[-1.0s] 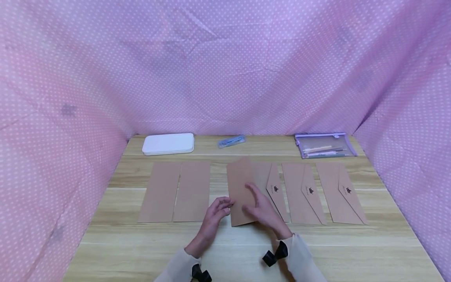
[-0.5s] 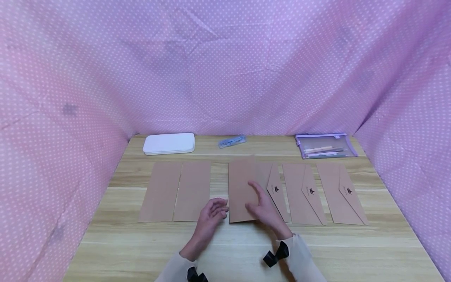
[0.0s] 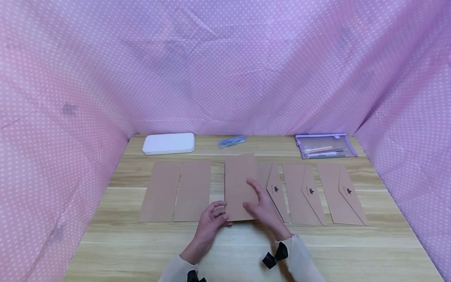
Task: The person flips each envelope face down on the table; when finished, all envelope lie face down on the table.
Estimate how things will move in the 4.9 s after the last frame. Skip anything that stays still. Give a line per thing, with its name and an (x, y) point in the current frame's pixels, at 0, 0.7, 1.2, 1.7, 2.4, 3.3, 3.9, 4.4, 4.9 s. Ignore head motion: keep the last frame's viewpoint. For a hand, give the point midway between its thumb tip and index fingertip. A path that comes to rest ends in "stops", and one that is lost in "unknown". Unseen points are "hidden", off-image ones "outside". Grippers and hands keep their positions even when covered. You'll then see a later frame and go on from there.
brown paper envelope: (241, 186) (237, 186) (234, 186) (231, 188) (228, 192) stops
left hand: (226, 212) (222, 211) (219, 211) (215, 213) (212, 215) (206, 216) stops
right hand: (245, 193) (244, 194) (247, 204) (245, 213) (241, 216) (238, 212) stops

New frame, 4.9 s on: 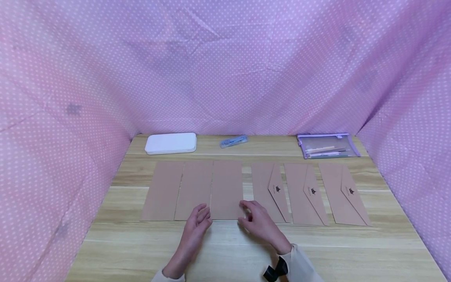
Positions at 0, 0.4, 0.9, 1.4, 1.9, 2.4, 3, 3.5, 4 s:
left hand: (207, 213) (206, 209) (226, 204) (244, 206) (253, 208) (254, 208) (253, 207) (248, 203) (248, 202)
right hand: (238, 213) (243, 210) (261, 203) (275, 199) (280, 200) (277, 206) stops

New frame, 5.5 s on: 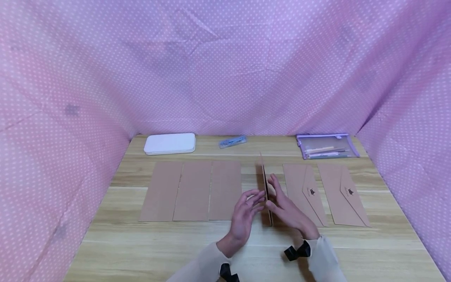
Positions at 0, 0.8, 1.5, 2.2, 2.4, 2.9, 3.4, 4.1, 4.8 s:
left hand: (255, 198) (263, 203) (264, 209) (262, 211) (261, 211) (256, 215) (259, 216) (259, 214) (256, 211)
right hand: (268, 188) (274, 188) (278, 190) (276, 198) (277, 200) (278, 201) (278, 200) (275, 198) (281, 202)

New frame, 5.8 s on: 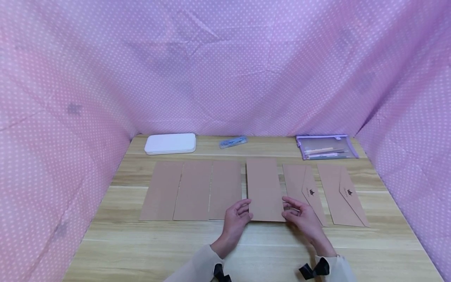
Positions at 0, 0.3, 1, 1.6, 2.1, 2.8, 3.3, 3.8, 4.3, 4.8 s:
right hand: (283, 208) (281, 209) (276, 208) (276, 207) (277, 207) (281, 206) (300, 200) (311, 200) (312, 201) (311, 204)

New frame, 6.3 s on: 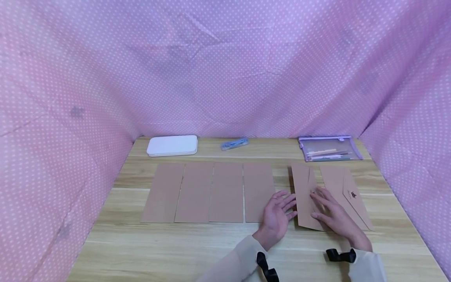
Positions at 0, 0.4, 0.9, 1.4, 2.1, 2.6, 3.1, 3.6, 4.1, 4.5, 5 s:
brown paper envelope: (307, 196) (307, 196) (306, 196) (305, 195) (306, 195) (308, 196) (312, 197) (315, 199) (314, 199) (316, 195) (314, 194)
left hand: (285, 197) (285, 196) (289, 195) (293, 196) (299, 200) (299, 205) (299, 207) (299, 208) (296, 208) (297, 211) (301, 214)
right hand: (312, 206) (312, 202) (311, 195) (309, 192) (309, 195) (315, 193) (321, 194) (319, 199) (317, 201) (321, 197) (317, 196)

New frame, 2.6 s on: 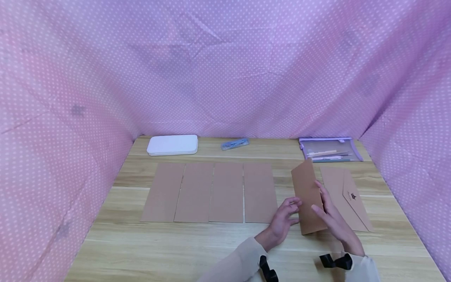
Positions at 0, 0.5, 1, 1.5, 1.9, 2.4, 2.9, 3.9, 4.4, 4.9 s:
brown paper envelope: (309, 197) (312, 197) (315, 200) (314, 200) (317, 196) (315, 195) (314, 194) (308, 196) (305, 199) (299, 199)
left hand: (299, 206) (299, 207) (299, 209) (297, 208) (298, 212) (301, 214) (301, 216) (295, 218) (296, 222) (294, 221)
right hand: (315, 194) (322, 195) (319, 200) (317, 202) (321, 198) (318, 197) (317, 196) (325, 218) (325, 222) (320, 219)

